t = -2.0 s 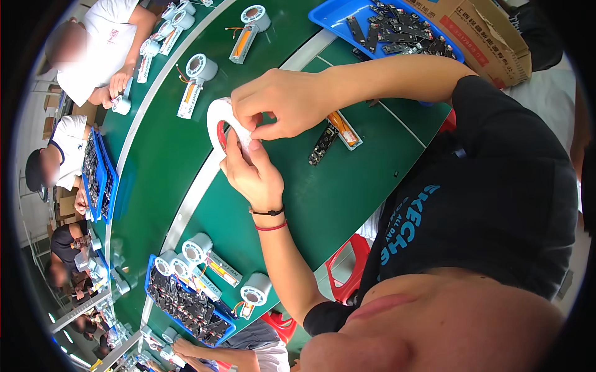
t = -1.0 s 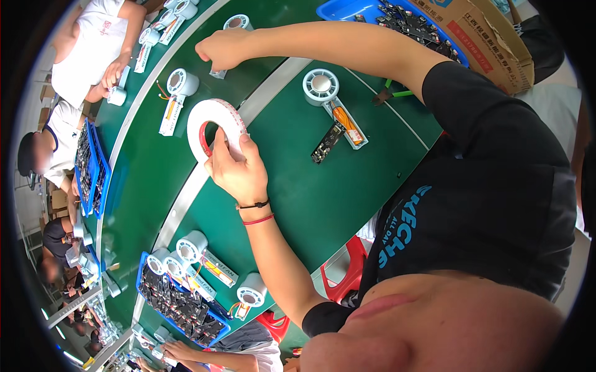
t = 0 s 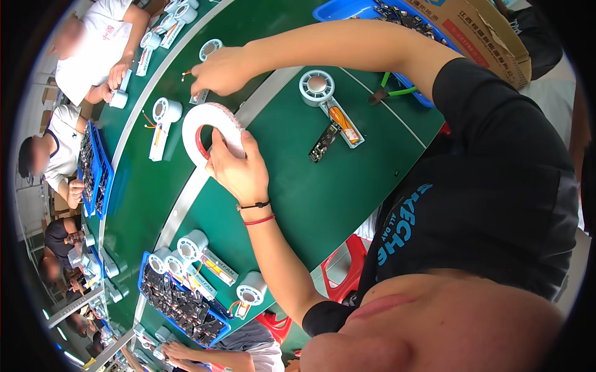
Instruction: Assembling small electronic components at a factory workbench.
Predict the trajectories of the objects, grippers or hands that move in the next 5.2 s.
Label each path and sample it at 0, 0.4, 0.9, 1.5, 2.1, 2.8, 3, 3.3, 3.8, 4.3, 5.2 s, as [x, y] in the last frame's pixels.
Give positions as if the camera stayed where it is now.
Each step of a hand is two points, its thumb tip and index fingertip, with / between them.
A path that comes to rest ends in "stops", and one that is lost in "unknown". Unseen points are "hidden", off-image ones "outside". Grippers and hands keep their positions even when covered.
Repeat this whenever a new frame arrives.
white tape roll with red core: [211, 136] [205, 142] [220, 135] [237, 153] [239, 137] stops
narrow black circuit board: [324, 142] [324, 142] [324, 142] [324, 142] [330, 133] [311, 121] [310, 119] [310, 115] [317, 114] [309, 110] [321, 104]
left hand: [245, 134]/[216, 130] [236, 135]/[208, 133] [253, 131]/[227, 127] [288, 136]/[261, 123] [329, 134]/[325, 116] [320, 120]/[306, 103] [312, 115]/[299, 103] [308, 110]/[299, 100] [325, 117]/[311, 98] [316, 113]/[302, 97] [326, 111]/[314, 93]
right hand: [215, 87]/[202, 92] [212, 103]/[197, 110] [248, 116]/[241, 113] [338, 94]/[331, 85] [336, 111]/[337, 114] [327, 99]/[328, 106] [327, 92]/[324, 91] [327, 94]/[322, 87] [327, 86]/[329, 85] [338, 87]/[335, 77] [329, 88]/[324, 87]

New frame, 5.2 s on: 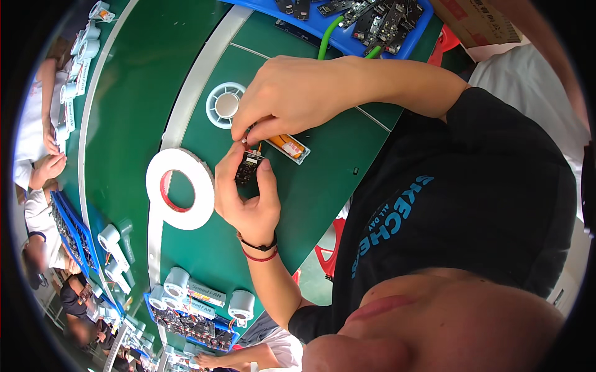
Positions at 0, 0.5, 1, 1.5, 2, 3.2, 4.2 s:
white tape roll with red core: [180, 189] [180, 189] [180, 189] [180, 189] [180, 189] [172, 135] [166, 139]
narrow black circuit board: [247, 169] [239, 155] [245, 144] [241, 135] [250, 121] [239, 125] [239, 125]
left hand: [260, 163]/[238, 147] [250, 155]/[231, 137] [255, 148]/[237, 130] [249, 136]/[231, 121] [250, 128]/[238, 114] [206, 129]/[189, 134] [191, 146]/[181, 137]
right hand: [255, 139]/[251, 134] [256, 135]/[256, 130] [252, 126]/[250, 123] [245, 118]/[245, 114] [249, 110]/[249, 103] [202, 109]/[185, 102] [196, 145]/[185, 138]

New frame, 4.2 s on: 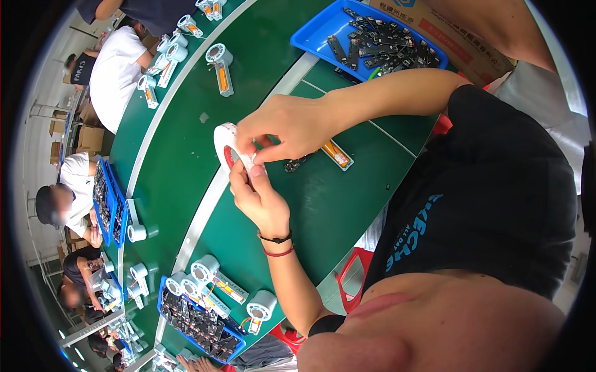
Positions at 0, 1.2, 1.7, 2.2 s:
white tape roll with red core: [234, 153] [210, 170] stops
left hand: [255, 165]/[246, 157] [244, 166]/[229, 165] stops
right hand: [261, 163]/[253, 154] [203, 118]/[188, 108] [194, 125]/[190, 123] [183, 128]/[182, 130]

